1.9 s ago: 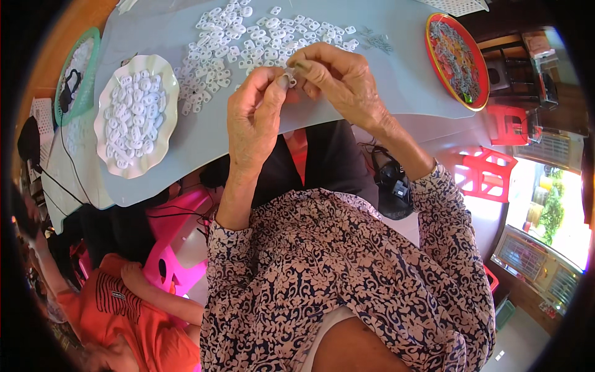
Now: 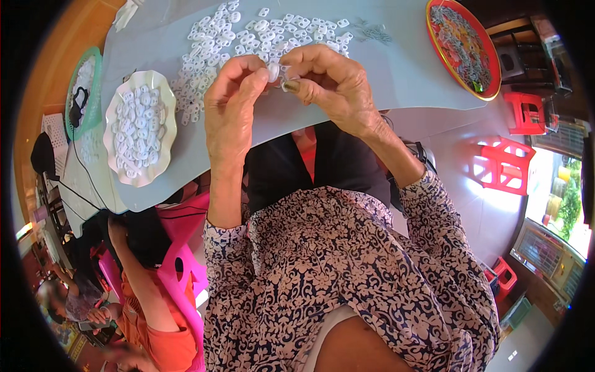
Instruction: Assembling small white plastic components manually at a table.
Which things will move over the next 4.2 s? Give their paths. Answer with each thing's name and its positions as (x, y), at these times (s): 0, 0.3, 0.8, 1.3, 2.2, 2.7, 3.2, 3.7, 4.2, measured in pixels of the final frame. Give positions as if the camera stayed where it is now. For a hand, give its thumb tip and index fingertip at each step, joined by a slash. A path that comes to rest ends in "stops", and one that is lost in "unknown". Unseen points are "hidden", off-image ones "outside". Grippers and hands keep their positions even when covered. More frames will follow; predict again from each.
white oval plastic cap: (272, 72) (278, 73) (283, 73) (285, 73) (291, 74) (290, 76) (288, 80) stops
left hand: (263, 71)/(268, 66) (267, 72)/(270, 67) (271, 68)/(273, 65) (274, 68)/(276, 65) (280, 71)/(280, 67) (283, 72)/(283, 80) (277, 73)/(279, 85) (283, 76)/(281, 90) (282, 78)/(279, 92)
right hand: (296, 84)/(284, 63) (294, 87)/(286, 65) (292, 89)/(285, 62) (294, 89)/(286, 62) (297, 86)/(290, 61) (296, 87)/(290, 66) (287, 102)/(283, 74) (293, 95)/(287, 73) (291, 95)/(284, 76)

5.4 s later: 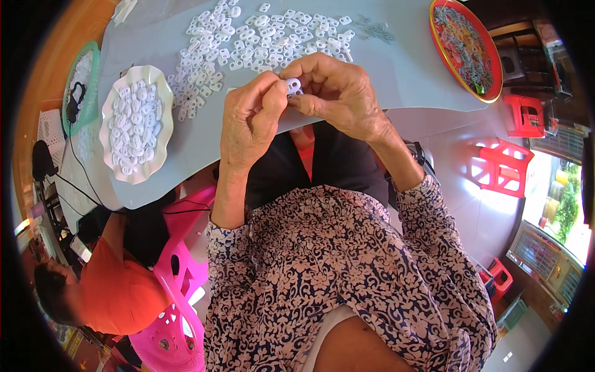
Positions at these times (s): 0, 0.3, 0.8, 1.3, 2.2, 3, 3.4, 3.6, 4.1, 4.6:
white oval plastic cap: (292, 86) (293, 87) (294, 89) (292, 83) (293, 88) (294, 87) (290, 74) (288, 72) (280, 68) (281, 70)
white plastic plate with holes: (297, 93) (298, 93) (299, 96) (295, 92) (294, 96) (296, 94) (300, 78) stops
left hand: (281, 82)/(279, 94) (283, 84)/(282, 96) (284, 87)/(283, 95) (284, 80)/(283, 92) (284, 83)/(279, 97) (284, 82)/(281, 97) (288, 80)/(286, 88) (283, 77)/(282, 87) (272, 72)/(280, 82) (273, 73)/(281, 80)
right hand: (292, 101)/(283, 76) (295, 99)/(286, 76) (293, 104)/(286, 75) (295, 101)/(289, 72) (292, 109)/(290, 81) (291, 102)/(294, 77) (299, 84)/(291, 61) (299, 83)/(293, 61) (302, 80)/(292, 61) (297, 81)/(293, 75)

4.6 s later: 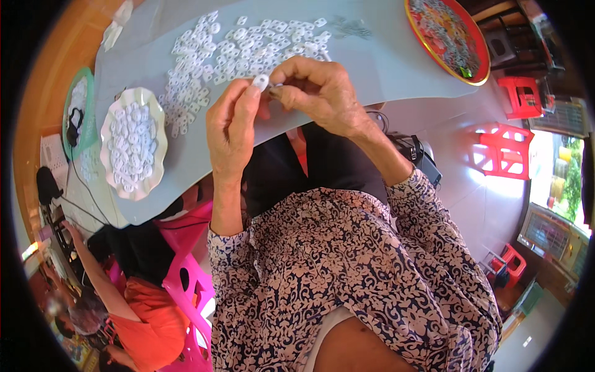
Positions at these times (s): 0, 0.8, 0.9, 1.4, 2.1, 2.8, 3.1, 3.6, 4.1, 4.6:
white oval plastic cap: (260, 82) (253, 90) (255, 90) (264, 94) stops
white plastic plate with holes: (276, 87) (352, 58) (359, 56) (359, 56) (359, 56) (359, 56) (359, 56) (357, 57) (356, 58) (348, 60)
left hand: (252, 86)/(262, 92) (247, 94)/(257, 104) (249, 94)/(259, 104) (256, 98)/(265, 107) (257, 100)/(265, 108) (252, 101)/(261, 110) (254, 101)/(261, 109) (258, 105)/(267, 109) stops
right hand: (277, 91)/(273, 86) (357, 39)/(358, 36) (353, 34)/(354, 30) (337, 39)/(336, 38) (333, 44)/(333, 40) (376, 21)/(376, 19) (411, 37)/(411, 36) (355, 55)/(353, 50) (360, 63)/(360, 58) (353, 62)/(347, 57)

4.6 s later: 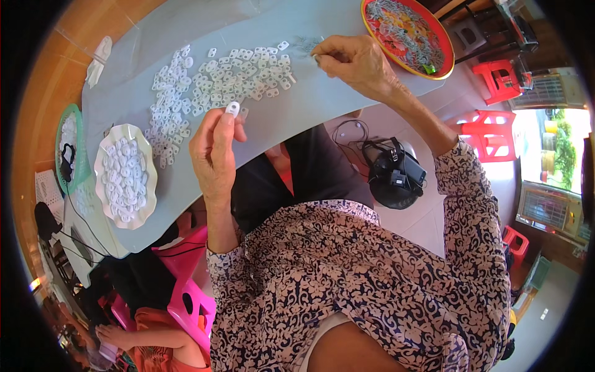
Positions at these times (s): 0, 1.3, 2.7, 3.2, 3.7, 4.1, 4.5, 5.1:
white oval plastic cap: (232, 109) (231, 99) (248, 108) (250, 109) (255, 118) (256, 113) (259, 108) hidden
white plastic plate with holes: (317, 58) (252, 115) (254, 115) (255, 116) (257, 121) (257, 117) (259, 110) hidden
left hand: (228, 114)/(238, 121) (221, 106)/(239, 116) (240, 112)/(244, 125) (240, 113)/(242, 125) (243, 116)/(243, 129) (243, 114)/(244, 129) (258, 117)/(253, 126) (242, 120)/(249, 125)
right hand: (322, 59)/(317, 54) (257, 110)/(255, 116) (259, 118)/(251, 99) (259, 123)/(249, 100) (257, 130)/(256, 110) (263, 115)/(256, 105) (267, 103)/(261, 103) outside

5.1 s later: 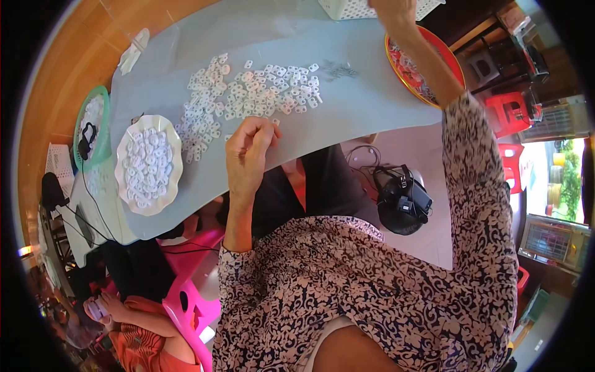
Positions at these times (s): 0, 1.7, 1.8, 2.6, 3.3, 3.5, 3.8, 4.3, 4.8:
left hand: (272, 123)/(278, 129) (275, 129)/(281, 129) (275, 129)/(280, 129) (308, 65)/(310, 61) (301, 87)/(305, 85) (299, 91)/(305, 92) (291, 99)/(296, 97) (292, 97)/(298, 98) (296, 94)/(302, 97)
right hand: outside (333, 77)/(335, 75) (333, 77)/(335, 75) (340, 84)/(338, 78) (325, 76)/(316, 71) (310, 81)/(300, 78) (299, 90)/(294, 90) (304, 82)/(299, 79) (303, 85)/(297, 82)

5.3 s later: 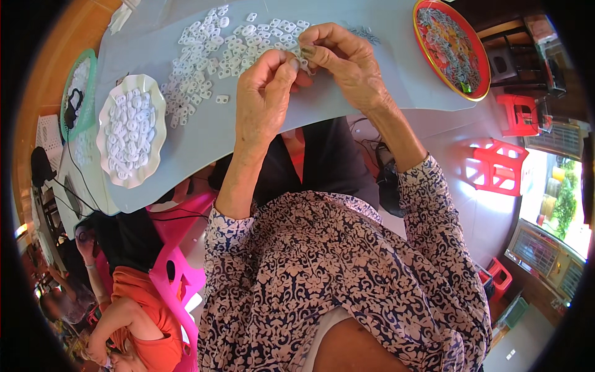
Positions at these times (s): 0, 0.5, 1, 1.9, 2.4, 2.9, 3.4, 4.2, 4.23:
right hand: (309, 50)/(303, 45) (309, 54)/(300, 45) (309, 50)/(302, 43) (303, 55)/(300, 49) (298, 59)/(300, 62) (300, 52)/(303, 60) (302, 47)/(301, 58) (299, 51)/(299, 60) (298, 51)/(298, 60)

